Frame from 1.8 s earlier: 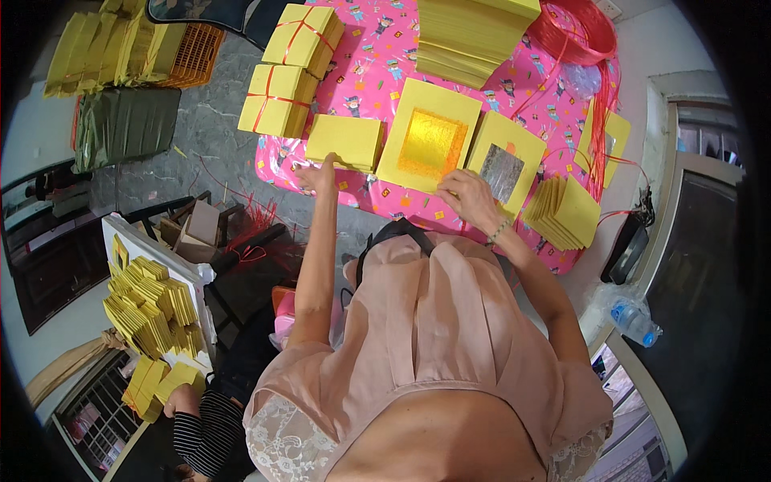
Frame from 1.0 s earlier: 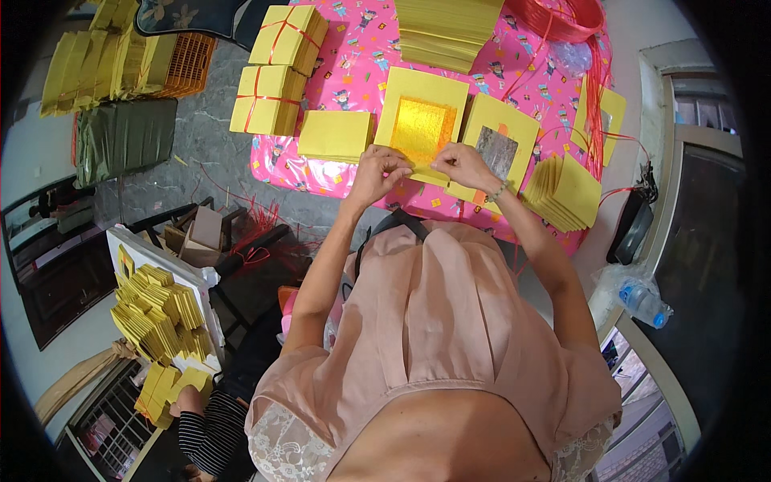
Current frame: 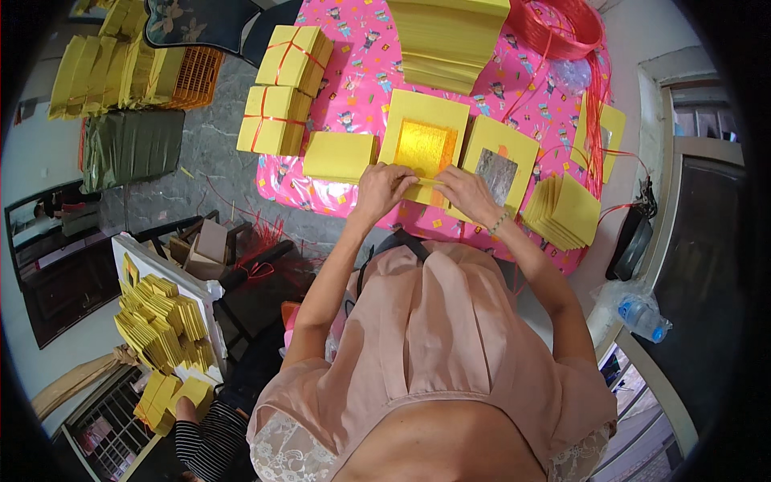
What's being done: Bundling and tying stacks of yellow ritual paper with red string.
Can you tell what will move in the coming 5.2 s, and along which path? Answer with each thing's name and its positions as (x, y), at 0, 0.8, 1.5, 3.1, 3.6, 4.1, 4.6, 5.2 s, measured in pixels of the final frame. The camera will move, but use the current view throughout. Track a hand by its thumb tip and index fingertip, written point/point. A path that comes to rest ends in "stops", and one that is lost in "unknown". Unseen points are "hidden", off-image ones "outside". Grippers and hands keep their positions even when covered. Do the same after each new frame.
yellow ritual paper with gold foil: (425, 140) (424, 120) (423, 117) (428, 119) (427, 121) (429, 120) (427, 119) (424, 115)
left hand: (413, 184)/(409, 180) (435, 168)/(438, 134) (439, 168)/(438, 133) (436, 175)/(432, 137) (413, 185)/(413, 142) (415, 183)/(413, 141) (404, 168)/(402, 135) (424, 133)/(416, 137)
right hand: (437, 191)/(442, 182) (441, 110)/(446, 91) (427, 112)/(428, 97) (431, 190)/(436, 151) unknown

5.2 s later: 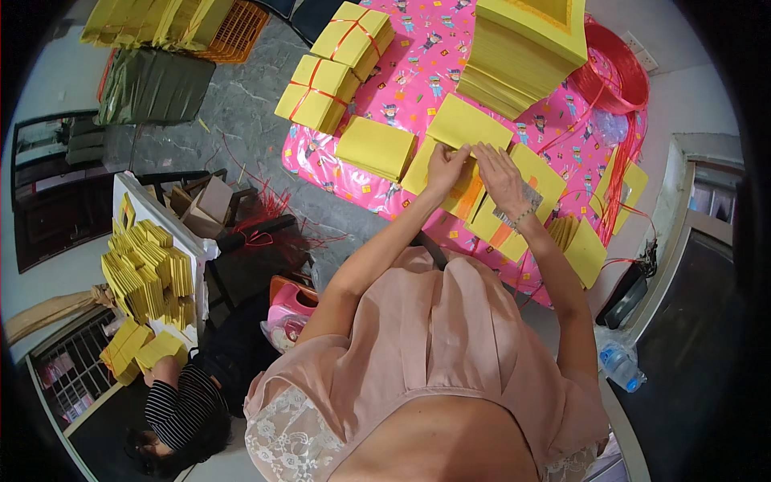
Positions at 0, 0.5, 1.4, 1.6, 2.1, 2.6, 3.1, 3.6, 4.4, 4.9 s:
yellow ritual paper with gold foil: (470, 129) (372, 141) stops
yellow ritual paper with gold foil: hidden (457, 158) (457, 158) (458, 158) (462, 157) (463, 157) (468, 148) (467, 135) stops
left hand: (465, 146)/(455, 147) (364, 155)/(366, 155) (366, 158)/(363, 161) (358, 161)/(333, 160) (434, 203)/(438, 182) (435, 202)/(437, 184) (445, 181)/(445, 148) (471, 188)/(478, 153) stops
right hand: (483, 167)/(477, 148) (473, 190)/(468, 175) (458, 217)/(463, 199) (459, 212)/(463, 206) (461, 199)/(465, 203) (460, 198)/(464, 203) (481, 165)/(484, 170) (497, 126)/(500, 129) (470, 125)/(473, 109) (468, 126)/(472, 109)

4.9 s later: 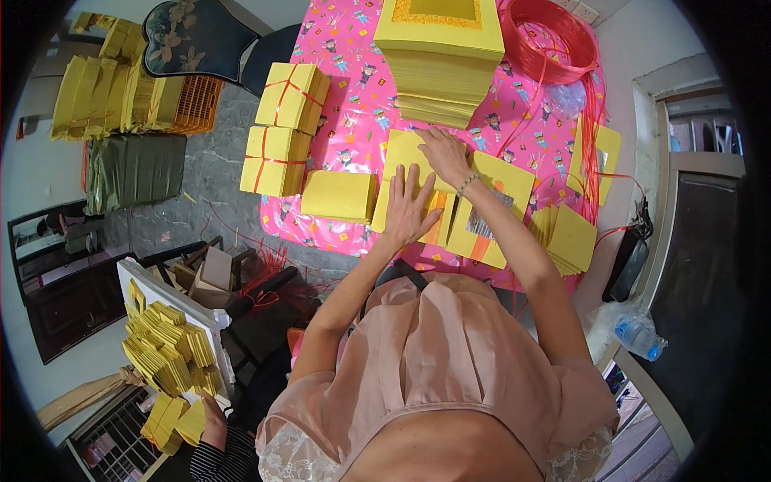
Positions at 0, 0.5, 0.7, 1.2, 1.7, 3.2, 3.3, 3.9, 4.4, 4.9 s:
yellow ritual paper with gold foil: (418, 157) (418, 158) (418, 158) (419, 159) (423, 157) (420, 159) (420, 157) (328, 196) (337, 197) (335, 194)
right hand: (420, 148)/(420, 131) (420, 149)/(421, 131) (420, 148)/(422, 131) (420, 150)/(421, 131) (434, 223)/(432, 187) (446, 188)/(440, 176) (447, 187)/(441, 175) (440, 216)/(433, 204) (446, 229)/(443, 217) (434, 242)/(435, 229)

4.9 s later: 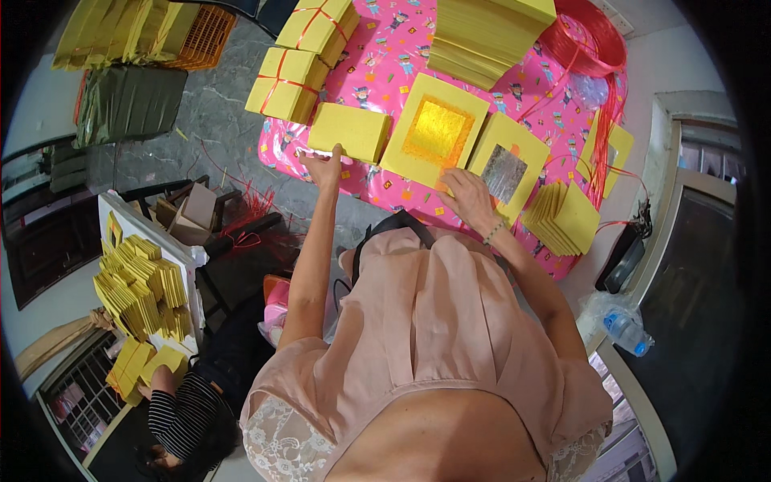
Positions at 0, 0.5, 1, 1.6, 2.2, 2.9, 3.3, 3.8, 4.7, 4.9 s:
yellow ritual paper with gold foil: (435, 133) (439, 132) (440, 130) (443, 114) (442, 106) (440, 106) (442, 107) stops
left hand: (338, 145)/(302, 150) (401, 168)/(398, 145) (416, 180)/(417, 159) (434, 157)/(437, 124) (453, 160)/(455, 121) (448, 162)/(446, 121) (444, 166)/(446, 126) unknown
right hand: (441, 194)/(445, 181) (445, 180)/(449, 180) (444, 176)/(449, 178) (469, 119)/(473, 124) (450, 97)/(455, 86) (445, 100)/(447, 86) (449, 104)/(451, 83) (449, 167)/(454, 137) (440, 178)/(450, 138) (439, 180)/(449, 139)

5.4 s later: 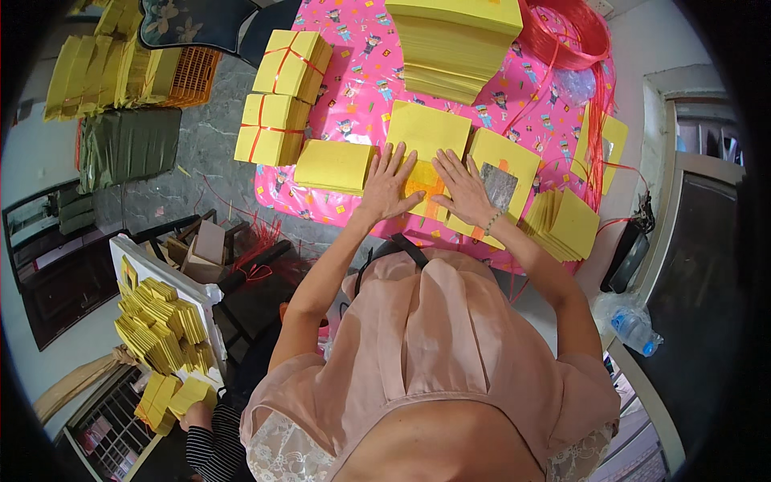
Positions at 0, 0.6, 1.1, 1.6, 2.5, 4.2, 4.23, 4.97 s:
yellow ritual paper with gold foil: (429, 131) (428, 129) (350, 149) (335, 165) stops
yellow ritual paper with gold foil: hidden hidden (420, 159) (420, 159) (419, 161) (425, 134) stops
left hand: (423, 193)/(414, 152) (423, 147)/(414, 151) (345, 159)/(336, 157) (330, 176)/(317, 173) unknown
right hand: (434, 197)/(437, 160) (447, 166)/(443, 151) (436, 181)/(431, 166) (451, 201)/(447, 190) (436, 217)/(439, 207) (456, 119)/(463, 121) (456, 119)/(463, 119) (430, 121)/(431, 106)

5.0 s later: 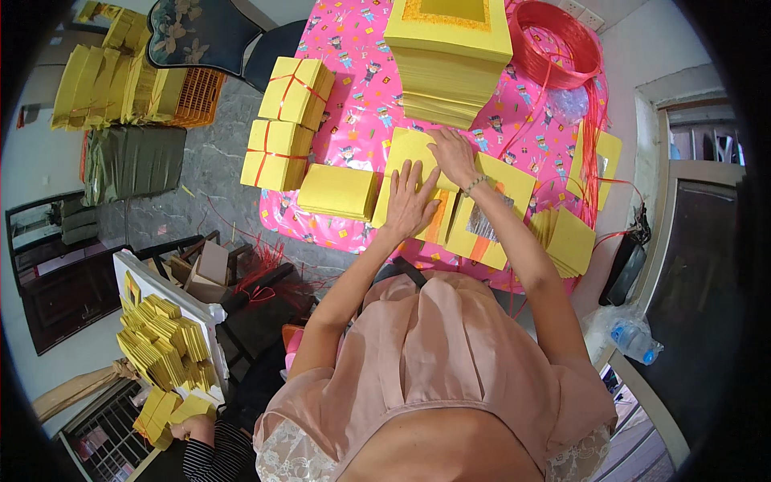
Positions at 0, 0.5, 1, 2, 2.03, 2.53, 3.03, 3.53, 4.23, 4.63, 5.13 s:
yellow ritual paper with gold foil: (423, 157) (422, 157) (422, 157) (426, 156) (426, 156) (427, 158) (429, 159) (426, 156) (404, 162) (333, 184) (340, 187)
left hand: (438, 203)/(438, 169) (437, 207)/(437, 174) (435, 211)/(431, 178) (433, 212)/(431, 178) (433, 212)/(431, 178) (429, 217)/(419, 177) (426, 218)/(413, 178) (423, 204)/(412, 171) (397, 172)/(384, 166) (327, 193)/(323, 191) (334, 198)/(326, 196)
right hand: (430, 147)/(430, 132) (430, 147)/(431, 133) (430, 148)/(430, 133) (438, 214)/(438, 181) (438, 215)/(438, 182) unknown

